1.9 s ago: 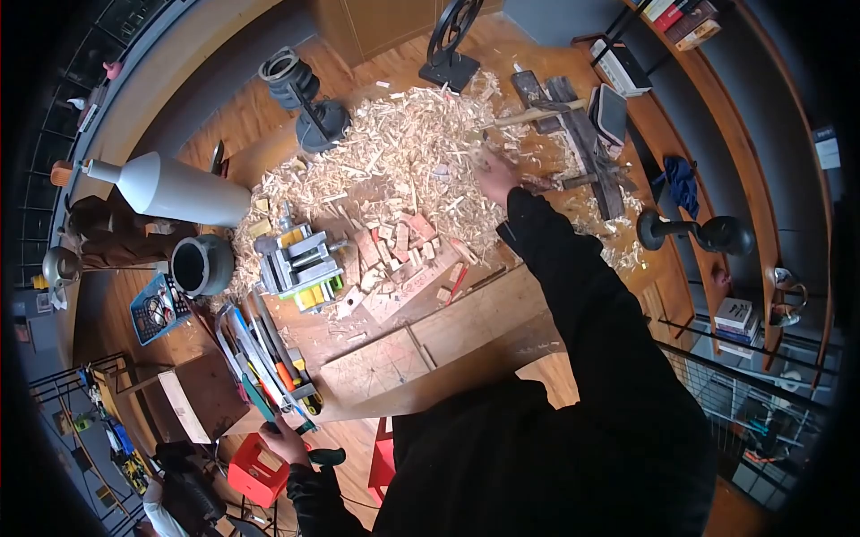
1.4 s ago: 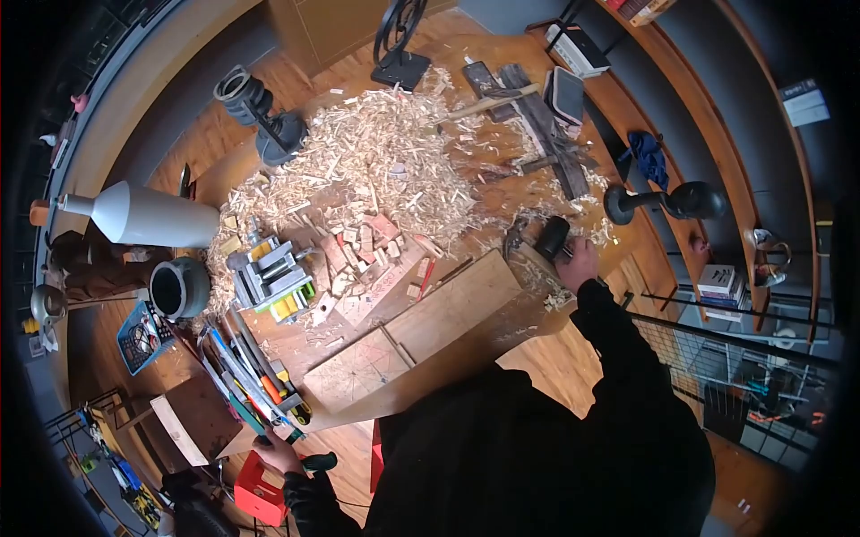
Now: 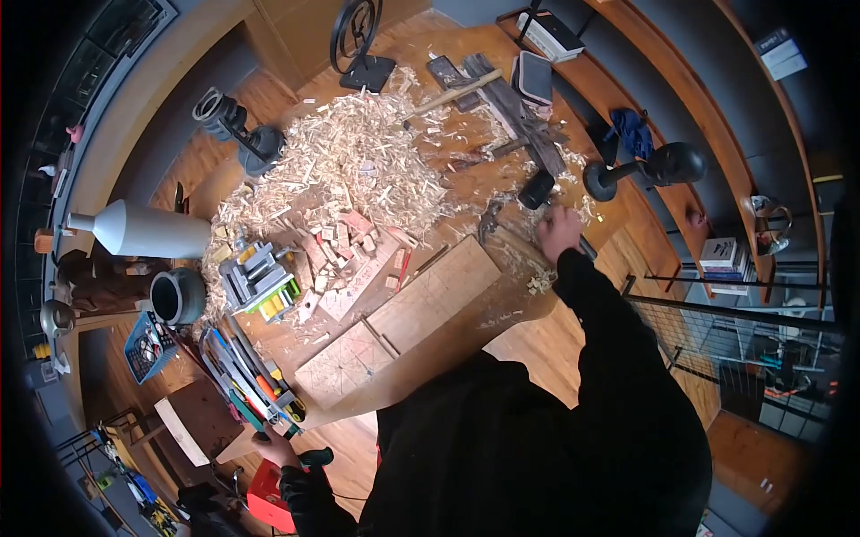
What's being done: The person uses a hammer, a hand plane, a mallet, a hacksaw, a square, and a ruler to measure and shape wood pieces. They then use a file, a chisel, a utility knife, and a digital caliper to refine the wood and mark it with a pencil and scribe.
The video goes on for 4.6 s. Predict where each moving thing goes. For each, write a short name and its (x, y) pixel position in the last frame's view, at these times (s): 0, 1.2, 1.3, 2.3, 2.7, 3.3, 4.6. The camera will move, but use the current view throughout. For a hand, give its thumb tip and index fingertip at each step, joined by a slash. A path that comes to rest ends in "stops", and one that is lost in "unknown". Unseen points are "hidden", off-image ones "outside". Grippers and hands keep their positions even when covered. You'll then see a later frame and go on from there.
green-handled hacksaw: hidden (243, 399) (242, 399) (256, 370) (247, 392) (235, 417) (243, 372)
steel try square: hidden hidden hidden (183, 459) (183, 459) (192, 456) (293, 452)
wooden-handled claw hammer: (505, 234) (513, 204) (515, 205) (516, 213) stops
right hand: (541, 224)/(548, 212) (515, 216)/(520, 205) (515, 220)/(523, 208) (326, 402)/(323, 393) (309, 409)/(307, 402) (285, 404)/(280, 397) (429, 362)/(428, 385)

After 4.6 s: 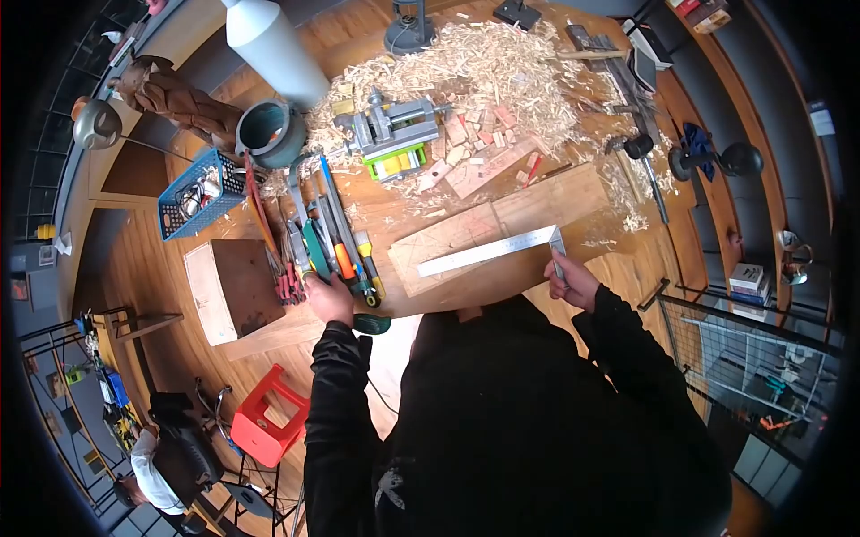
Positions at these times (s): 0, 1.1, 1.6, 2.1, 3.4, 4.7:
steel try square: (504, 247) (601, 199) (556, 194) (518, 189) (525, 195) (563, 126)
short wooden board with pencil marks: (446, 246) (502, 224) (480, 221) (488, 234) stops
left hand: (333, 274)/(317, 276) (491, 259)/(489, 199) (460, 257)/(436, 208) (433, 248)/(422, 243) (434, 252)/(430, 252) (489, 245)/(477, 238)
right hand: (556, 249)/(551, 273) (602, 237)/(607, 243) (577, 233)/(587, 245) (541, 242)/(550, 231) (535, 257)/(535, 227) (519, 210)/(515, 194)

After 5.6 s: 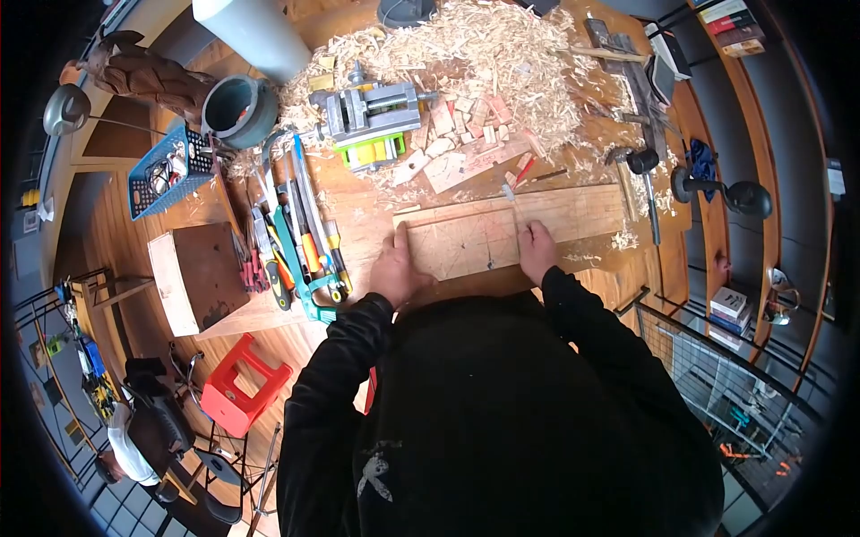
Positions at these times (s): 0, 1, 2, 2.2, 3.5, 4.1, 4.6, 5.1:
steel try square: (515, 215) (466, 228) (449, 221) stops
left hand: (431, 283)/(397, 224) (403, 229)/(398, 231) (405, 236)/(397, 232) stops
right hand: (526, 229)/(527, 229) (494, 234)/(489, 222) (516, 226)/(516, 212) (516, 226)/(515, 213) (517, 223)/(515, 209) (517, 209)/(516, 207) stops

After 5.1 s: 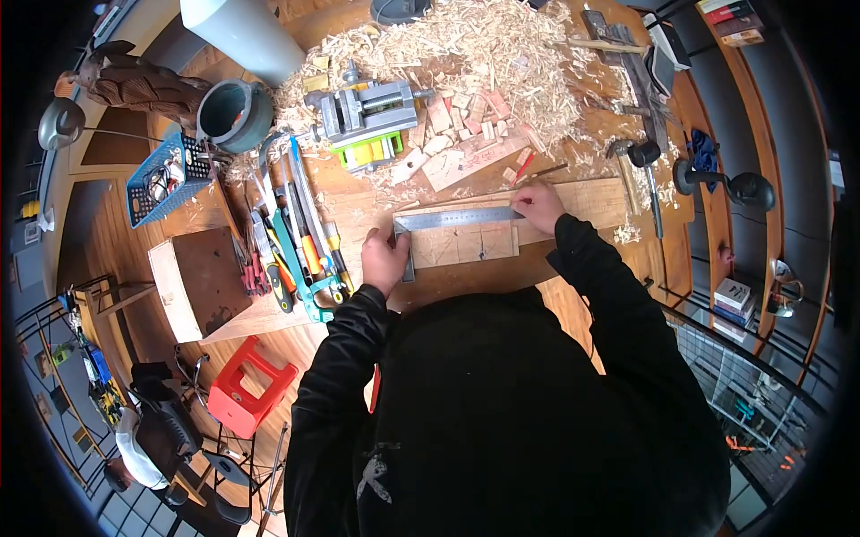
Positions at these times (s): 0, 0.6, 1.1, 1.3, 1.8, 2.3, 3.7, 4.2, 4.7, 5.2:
steel try square: (449, 217) (447, 221) (448, 229) (449, 231) (453, 240) (457, 245) (463, 228) stops
short wooden board with pencil marks: (460, 238) (460, 238) (459, 240) (460, 242) (459, 250) (468, 255) (609, 118) (587, 72) (576, 100) (520, 93)
right hand: (514, 205)/(515, 205) (515, 210)/(517, 212) (503, 218)/(511, 219) (501, 220)/(512, 222) (500, 236)/(510, 234) (507, 243)/(504, 243) (624, 151)/(617, 147) (608, 103)/(598, 102) (579, 143)/(578, 142) (534, 128)/(528, 126)

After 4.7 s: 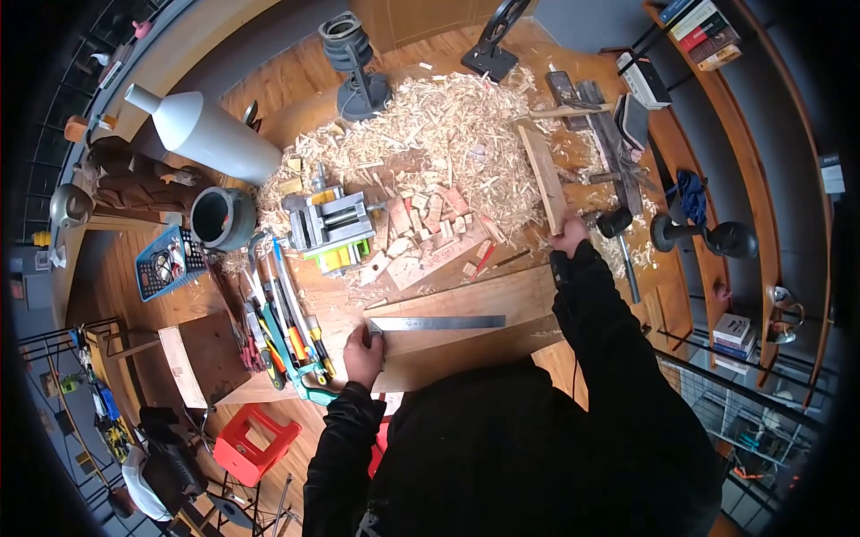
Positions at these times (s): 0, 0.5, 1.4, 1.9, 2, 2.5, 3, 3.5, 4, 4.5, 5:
short wooden board with pencil marks: (543, 175) (489, 172) (506, 170) (544, 179) (542, 183) (527, 179) stops
long wooden plank: (480, 303) (480, 303) (480, 303) (480, 303) (480, 303) (480, 303) (465, 317) (460, 331) (466, 327) (466, 329) (472, 325)
left hand: (377, 336)/(368, 329) (380, 336)/(369, 332) (384, 340)/(370, 332) (386, 343)/(369, 331) (386, 344)/(369, 330) (386, 346)/(368, 332) (383, 347)/(370, 336) (380, 357)/(366, 347) (299, 380)/(282, 376) (301, 377)/(282, 369) (310, 374)/(302, 369)
right hand: (549, 218)/(549, 215) (505, 206)/(500, 204) (535, 201)/(530, 199) (578, 208)/(579, 204) (573, 208)/(575, 203) (544, 214)/(550, 211) (503, 299)/(502, 278) (496, 322)/(496, 296) (496, 322)/(498, 295) (477, 337)/(478, 313) (470, 336)/(471, 318)

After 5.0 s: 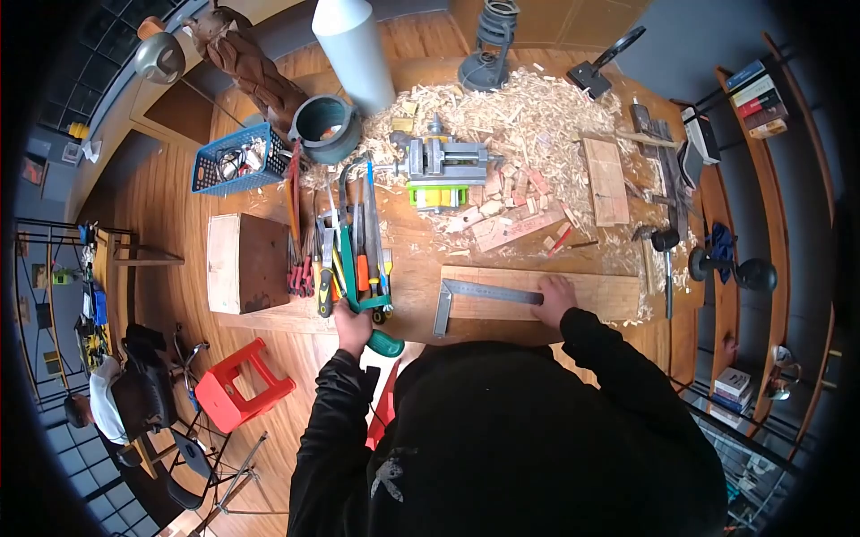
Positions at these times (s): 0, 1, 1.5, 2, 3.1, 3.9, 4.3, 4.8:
green-handled hacksaw: (356, 251) (342, 249) (337, 244) (346, 249) (356, 249) stops
steel try square: (484, 291) (478, 294) (472, 277) (473, 271) (484, 288) (493, 285) (492, 285) (489, 293)
left hand: (368, 308)/(361, 301) (363, 331)/(354, 323) (360, 328)/(351, 321) (362, 328)/(354, 321) (364, 314)/(344, 305) (452, 297)/(439, 284) (453, 297)/(440, 286) (448, 304)/(433, 288)
right hand: (537, 304)/(542, 287) (533, 306)/(538, 299) (518, 303)/(532, 295) (516, 296)/(531, 291) (534, 301)/(541, 293) (555, 299)/(567, 286) (553, 298)/(563, 289) (554, 298)/(564, 298)

